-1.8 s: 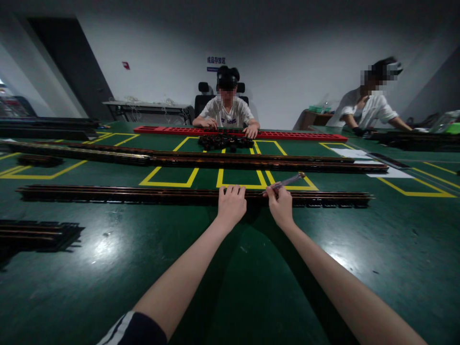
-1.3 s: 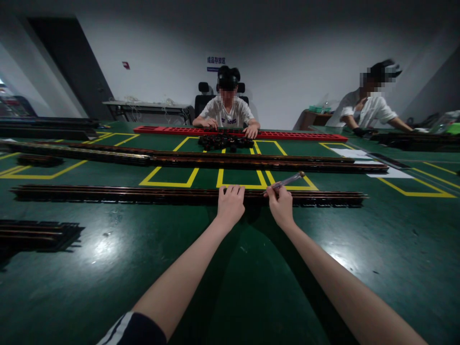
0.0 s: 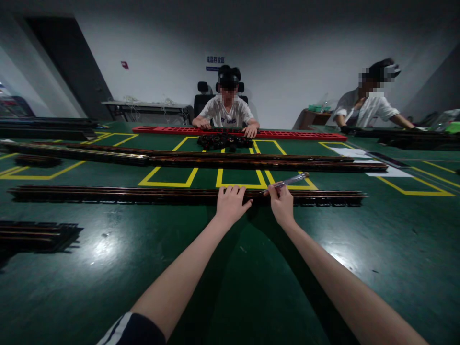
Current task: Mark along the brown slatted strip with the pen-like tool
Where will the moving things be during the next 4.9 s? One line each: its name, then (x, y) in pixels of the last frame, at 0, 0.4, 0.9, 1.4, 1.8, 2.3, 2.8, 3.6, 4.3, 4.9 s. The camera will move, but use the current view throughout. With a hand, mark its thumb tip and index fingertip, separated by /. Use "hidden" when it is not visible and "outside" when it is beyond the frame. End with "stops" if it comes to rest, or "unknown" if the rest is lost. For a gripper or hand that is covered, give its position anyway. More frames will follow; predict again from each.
long brown slatted strip: (188, 196) (187, 196) (184, 196) (182, 196) (180, 196) (175, 196) (174, 196) stops
left hand: (252, 198)/(245, 190) (250, 198)/(245, 190) (246, 197)/(245, 190) (245, 196)/(245, 189) (243, 196)/(245, 189) (239, 195)/(245, 188) (239, 196)/(244, 189) (240, 195)/(245, 189) (239, 196)/(245, 189) (235, 197)/(243, 189)

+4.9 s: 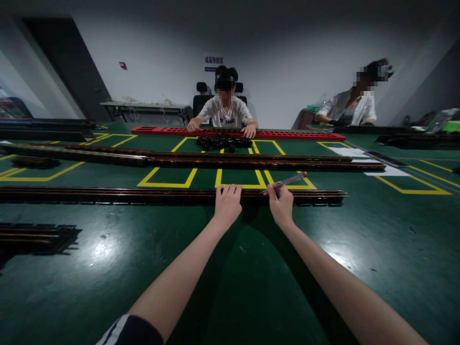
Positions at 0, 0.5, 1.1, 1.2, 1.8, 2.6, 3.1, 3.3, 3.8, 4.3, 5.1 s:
long brown slatted strip: (170, 196) (169, 197) (169, 197) (168, 197) (165, 197) (161, 197) (160, 197) stops
left hand: (234, 197)/(242, 189) (249, 198)/(244, 189) (246, 196)/(244, 190) (246, 196)/(244, 190) (244, 196)/(245, 189) (239, 196)/(245, 188) (238, 196)/(244, 188) (238, 197)/(245, 189) (238, 197)/(245, 189) stops

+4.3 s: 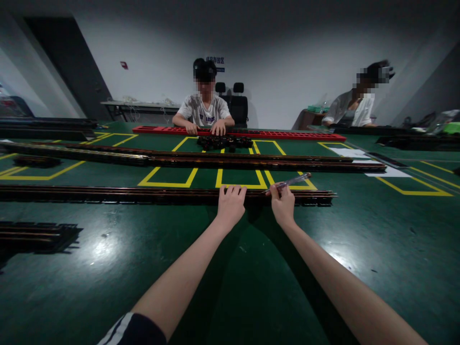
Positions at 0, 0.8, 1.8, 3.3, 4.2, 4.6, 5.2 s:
left hand: (239, 197)/(246, 189) (235, 197)/(242, 189) (251, 198)/(244, 188) (248, 196)/(245, 190) (240, 196)/(245, 188) (240, 195)/(244, 189) (237, 197)/(243, 189)

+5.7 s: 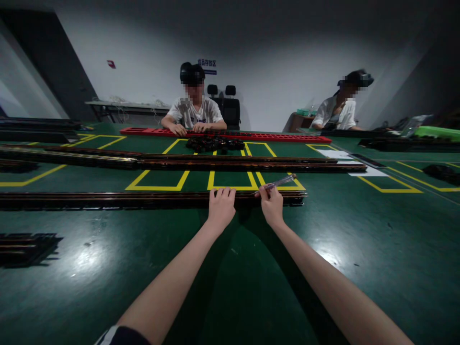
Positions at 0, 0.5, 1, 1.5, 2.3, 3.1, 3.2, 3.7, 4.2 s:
left hand: (229, 199)/(235, 191) (225, 199)/(232, 190) (233, 198)/(235, 190) (240, 199)/(235, 191) (238, 198)/(235, 192) (234, 198)/(236, 191) (234, 197)/(236, 190) stops

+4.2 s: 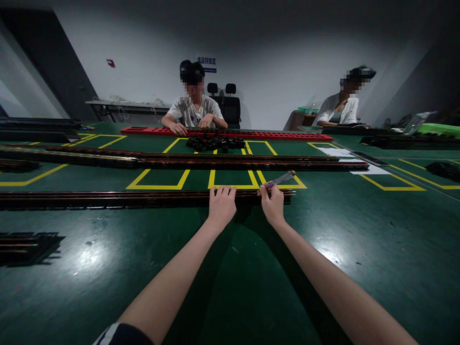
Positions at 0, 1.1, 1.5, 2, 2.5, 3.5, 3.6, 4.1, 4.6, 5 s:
left hand: (231, 196)/(236, 189) (231, 196)/(236, 189) (231, 197)/(236, 189) (229, 198)/(236, 189) (228, 197)/(234, 190) (242, 199)/(236, 190) (242, 199)/(236, 190) (240, 197)/(236, 188) (235, 197)/(237, 190) (232, 196)/(236, 188)

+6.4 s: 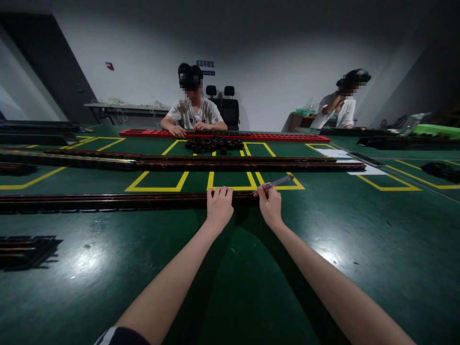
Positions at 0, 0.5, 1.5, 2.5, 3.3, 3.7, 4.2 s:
left hand: (227, 199)/(233, 190) (234, 199)/(235, 190) (239, 199)/(234, 191) (233, 198)/(235, 191) stops

